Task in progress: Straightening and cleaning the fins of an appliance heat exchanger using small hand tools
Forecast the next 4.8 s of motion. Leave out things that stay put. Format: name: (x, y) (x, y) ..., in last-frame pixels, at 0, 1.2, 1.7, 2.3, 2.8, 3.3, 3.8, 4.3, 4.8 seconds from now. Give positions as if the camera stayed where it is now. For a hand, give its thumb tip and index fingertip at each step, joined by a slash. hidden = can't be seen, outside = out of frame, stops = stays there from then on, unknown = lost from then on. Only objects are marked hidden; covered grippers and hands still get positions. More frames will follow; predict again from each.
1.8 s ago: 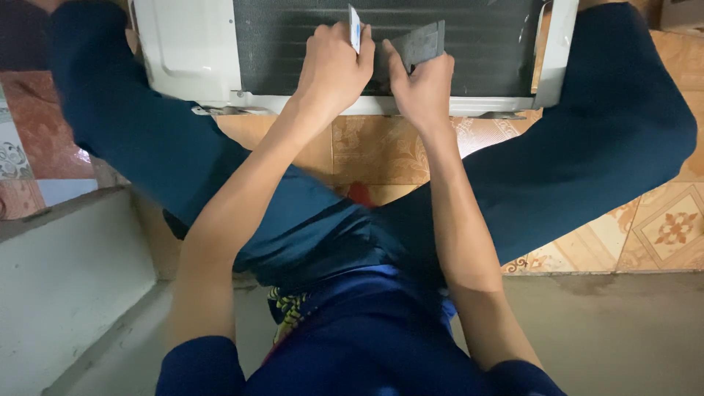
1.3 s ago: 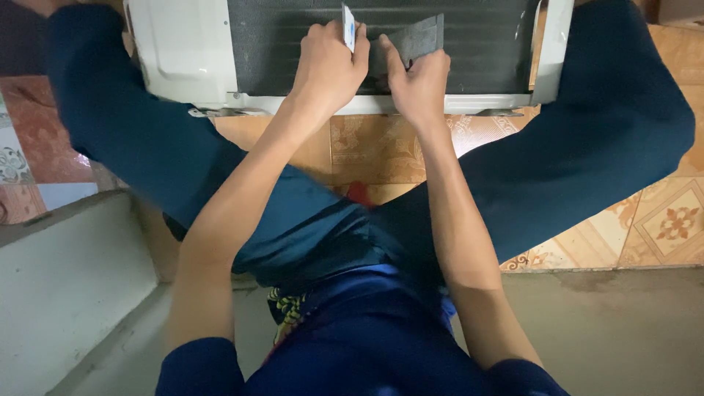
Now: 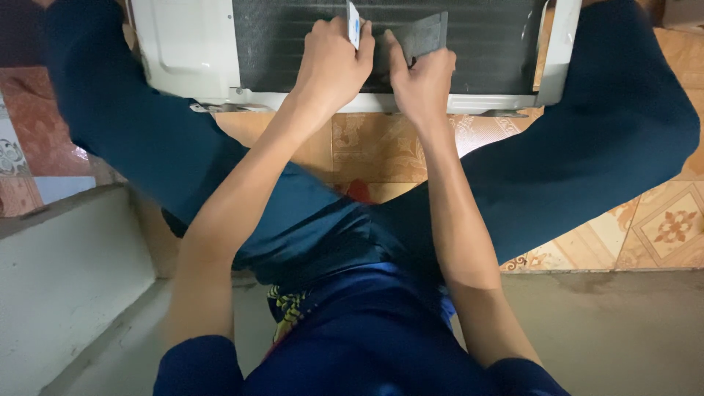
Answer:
left hand: (367, 29)/(362, 42) (366, 35)/(366, 30) (366, 31)/(365, 16) (365, 32)/(365, 24) (365, 35)/(363, 32) (367, 33)/(362, 33) (368, 32)/(363, 36) (368, 29)/(362, 37) (371, 30)/(364, 42)
right hand: (391, 37)/(401, 65) (389, 38)/(391, 43) (397, 37)/(401, 39) (388, 36)/(395, 42) (392, 38)/(397, 45) (390, 37)/(397, 58) (395, 38)/(402, 68) (392, 40)/(393, 48) (390, 44)/(390, 45)

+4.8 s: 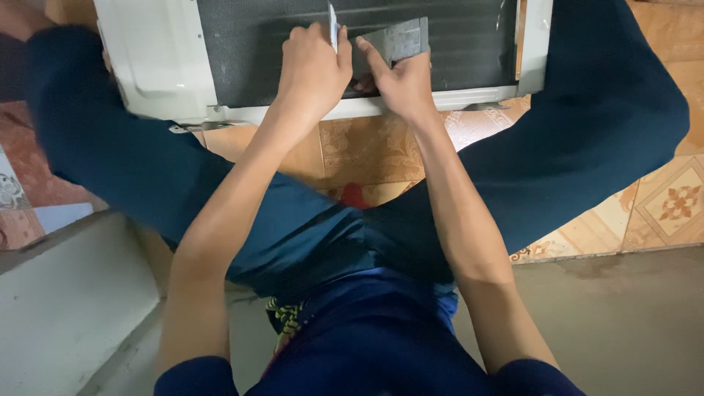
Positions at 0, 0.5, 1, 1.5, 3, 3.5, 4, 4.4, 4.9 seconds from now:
thin scraper with white and blue label: (333, 29) (328, 32) (302, 31) (306, 25) (328, 31) (327, 35) stops
flat grey metal plate: (394, 42) (425, 27) (426, 32) (409, 44) (393, 33) stops
left hand: (343, 33)/(338, 46) (340, 37)/(335, 50) (327, 30)/(326, 23) (322, 18)/(320, 10) (340, 34)/(337, 37) (339, 38)/(341, 39) (340, 40)/(341, 37) (342, 40)/(342, 35) (340, 41)/(342, 44)
right hand: (363, 46)/(364, 47) (400, 23)/(405, 20) (400, 31)/(414, 14) (385, 42)/(390, 24) (370, 25)/(373, 11) stops

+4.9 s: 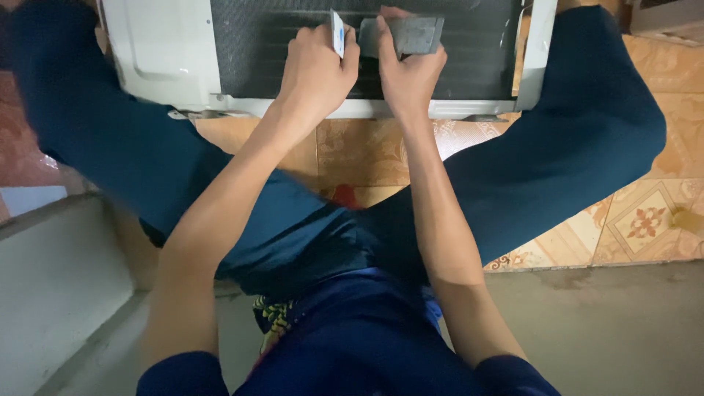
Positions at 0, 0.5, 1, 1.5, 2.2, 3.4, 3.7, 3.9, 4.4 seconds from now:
thin scraper with white and blue label: (338, 35) (337, 34) (344, 35) (327, 27) (273, 14) (279, 20) stops
flat grey metal plate: (404, 36) (403, 35) (383, 24) (375, 18) (391, 28) (397, 48) stops
left hand: (350, 40)/(350, 43) (350, 36)/(349, 40) (352, 35)/(347, 48) (343, 29)/(341, 40) (292, 1)/outside (290, 7)/(299, 23) (294, 6)/(298, 22) (293, 7)/(298, 18) (297, 9)/(301, 16)
right hand: (384, 23)/(386, 10) (382, 23)/(385, 13) (359, 22)/(362, 23) (354, 25)/(361, 37) (363, 35)/(372, 33) (377, 40)/(379, 26) stops

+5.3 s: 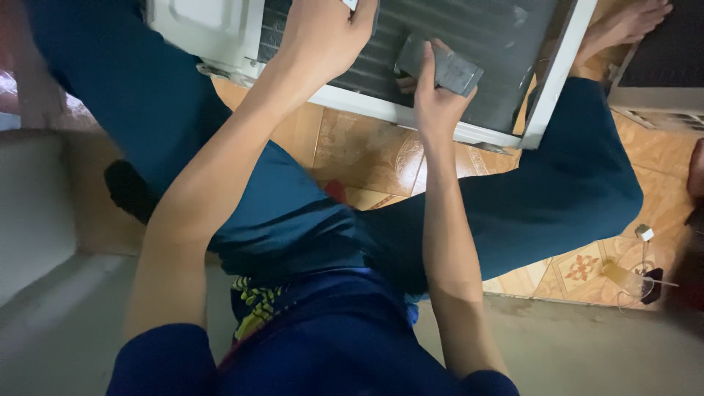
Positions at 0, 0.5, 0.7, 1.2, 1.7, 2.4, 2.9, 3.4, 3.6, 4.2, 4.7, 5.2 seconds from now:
thin scraper with white and blue label: (351, 4) (348, 4) (350, 6) (350, 8) (350, 9) (357, 6) (387, 33) (388, 32) (375, 15) (388, 29) stops
flat grey metal plate: (440, 65) (441, 68) (441, 68) (440, 69) (438, 71) (443, 67) (456, 76) (448, 74) stops
left hand: outside/(367, 8) outside/(360, 15) (371, 0)/(366, 11) (371, 3)/(362, 19) (371, 2)/(371, 7) (379, 2)/outside (402, 40)/(405, 40) (405, 39)/(404, 41) (395, 21)/(397, 18) (403, 40)/(405, 41) stops
right hand: (423, 52)/(431, 39) (424, 54)/(429, 39) (423, 53)/(430, 40) (423, 54)/(428, 39) (422, 54)/(425, 39) (428, 54)/(431, 42) (438, 63)/(436, 61) (429, 68)/(425, 63) stops

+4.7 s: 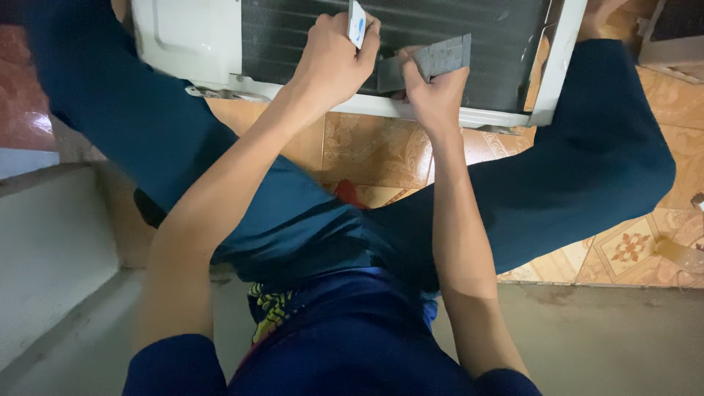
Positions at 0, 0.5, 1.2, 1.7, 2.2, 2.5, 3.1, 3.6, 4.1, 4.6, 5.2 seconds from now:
flat grey metal plate: (427, 62) (428, 61) (426, 47) (427, 48) (430, 54) (434, 52) (439, 50) (436, 51) (435, 51) (430, 47) (424, 50)
left hand: (373, 29)/(376, 31) (375, 30)/(375, 33) (378, 34)/(376, 44) (381, 33)/(372, 44) (380, 37)/(375, 39) (379, 37)/(372, 44) (374, 42)/(374, 46) (370, 21)/(364, 32) (376, 17)/(377, 18) (376, 28)/(373, 32) (377, 25)/(372, 32)
right hand: (406, 57)/(404, 55) (407, 56)/(404, 57) (400, 40)/(405, 47) (404, 39)/(403, 36) (406, 46)/(405, 39) (410, 42)/(408, 38) (422, 37)/(417, 34) (418, 37)/(413, 35) (417, 38)/(416, 32) (409, 32)/(410, 24) (402, 34)/(406, 22)

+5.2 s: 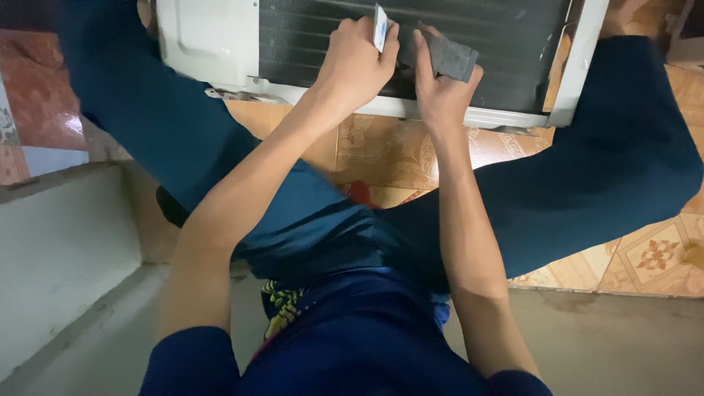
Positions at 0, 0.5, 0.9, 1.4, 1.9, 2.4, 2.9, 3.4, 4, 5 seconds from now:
right hand: (418, 38)/(423, 26) (422, 41)/(424, 31) (422, 41)/(427, 30) (424, 42)/(428, 29) (423, 42)/(427, 29) (420, 41)/(427, 26) (420, 41)/(424, 28) (422, 39)/(426, 25) (421, 41)/(422, 29) (418, 35)/(414, 41)

